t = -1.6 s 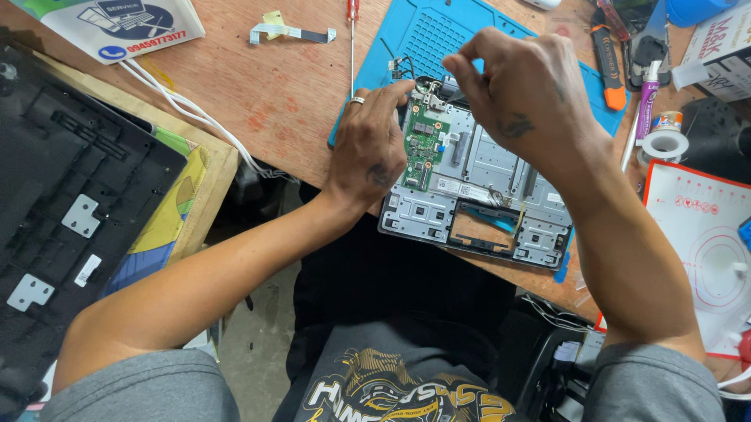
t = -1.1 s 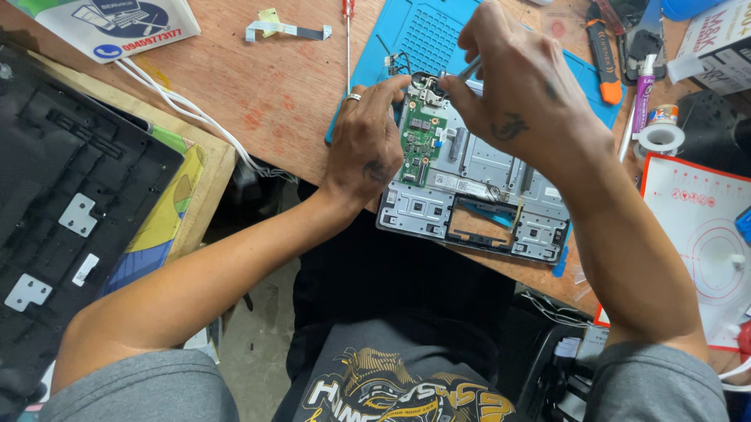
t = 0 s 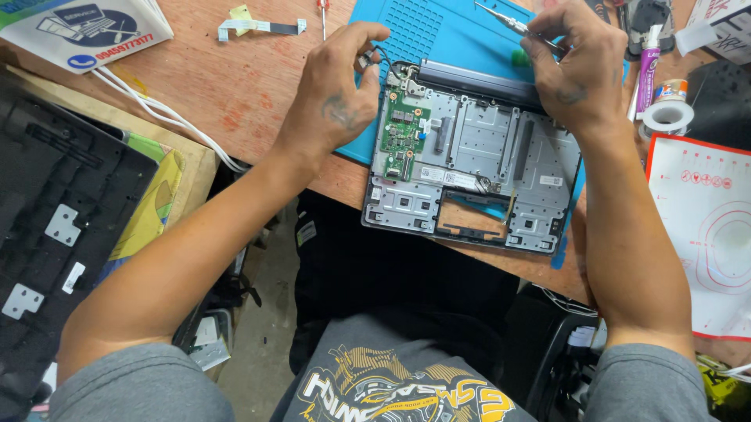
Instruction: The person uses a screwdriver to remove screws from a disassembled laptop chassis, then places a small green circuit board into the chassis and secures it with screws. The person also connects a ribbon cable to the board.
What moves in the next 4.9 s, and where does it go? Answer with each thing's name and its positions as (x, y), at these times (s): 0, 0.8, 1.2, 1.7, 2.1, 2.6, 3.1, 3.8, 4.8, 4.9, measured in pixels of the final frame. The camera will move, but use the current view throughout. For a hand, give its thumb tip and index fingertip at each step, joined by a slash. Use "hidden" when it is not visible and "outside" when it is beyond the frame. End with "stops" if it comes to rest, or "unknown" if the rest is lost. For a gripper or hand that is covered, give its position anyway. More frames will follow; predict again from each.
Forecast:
silver precision screwdriver with red cap: (530, 34) (513, 42) stops
small metal connector module with black wires: (367, 57) (398, 85) (401, 79) (400, 85) (400, 89) (403, 93) (406, 100) stops
left hand: (374, 63)/(387, 32) (395, 73)/(407, 60) (399, 76)/(404, 62) (395, 79)/(395, 72) (393, 78)/(395, 76) (391, 80)/(398, 82) (388, 96)/(395, 95) (393, 103)/(401, 101) stops
right hand: (532, 44)/(537, 35) (436, 108)/(433, 95) (410, 92)/(410, 82) (413, 98)/(417, 91) (410, 103)/(411, 93) (419, 107)/(412, 98) (421, 108)/(415, 98) (425, 109)/(417, 100) (414, 106)/(416, 99) (414, 106)/(415, 98)

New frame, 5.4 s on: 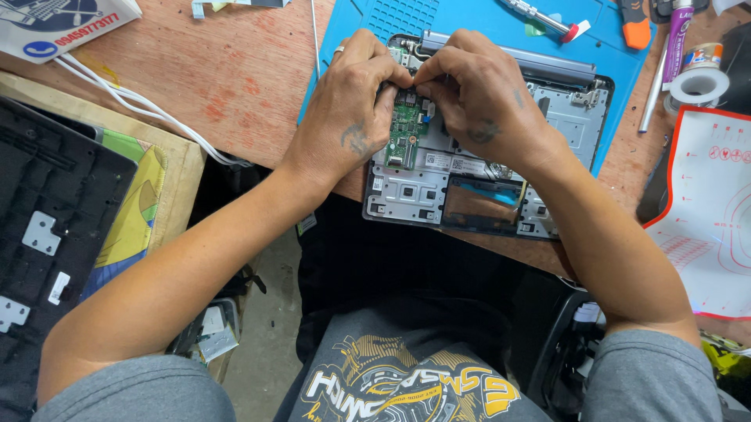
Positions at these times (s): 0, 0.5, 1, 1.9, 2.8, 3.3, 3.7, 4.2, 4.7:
left hand: (395, 87)/(403, 85) (396, 90)/(403, 85) (393, 92)/(402, 88) (388, 88)/(398, 88) (385, 89)/(398, 85) (381, 87)/(398, 87) (385, 83)/(392, 80) (400, 60)/(389, 50) (403, 63)/(386, 53)
right hand: (423, 87)/(422, 80) (423, 87)/(421, 78) (422, 89)/(421, 81) (413, 107)/(413, 92) (413, 108)/(416, 90) (412, 107)/(418, 95) (414, 105)/(414, 86) (417, 96)/(418, 84) (419, 96)/(421, 84)

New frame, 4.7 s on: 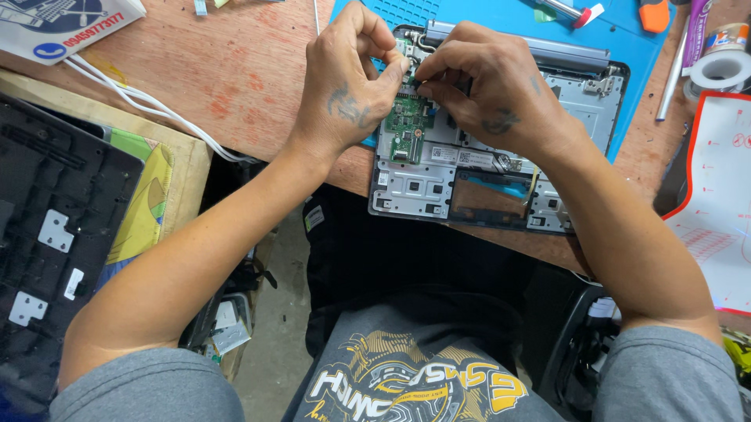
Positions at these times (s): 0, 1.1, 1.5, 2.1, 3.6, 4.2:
left hand: (406, 57)/(388, 47) (401, 69)/(412, 53) (398, 69)/(401, 37) (396, 81)/(398, 52) (405, 84)/(400, 53) (402, 82)/(406, 47)

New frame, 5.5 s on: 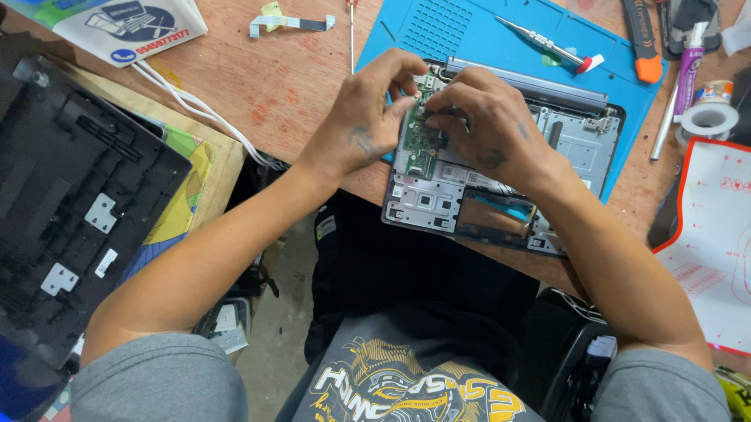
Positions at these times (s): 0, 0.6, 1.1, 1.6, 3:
left hand: (416, 104)/(423, 78) (417, 98)/(415, 93) (419, 107)/(420, 99) (414, 107)/(413, 93) (370, 68)/(388, 71)
right hand: (434, 120)/(433, 107) (482, 88)/(474, 81) (455, 107)/(446, 94) (456, 105)/(451, 94) (568, 66)/(573, 47)

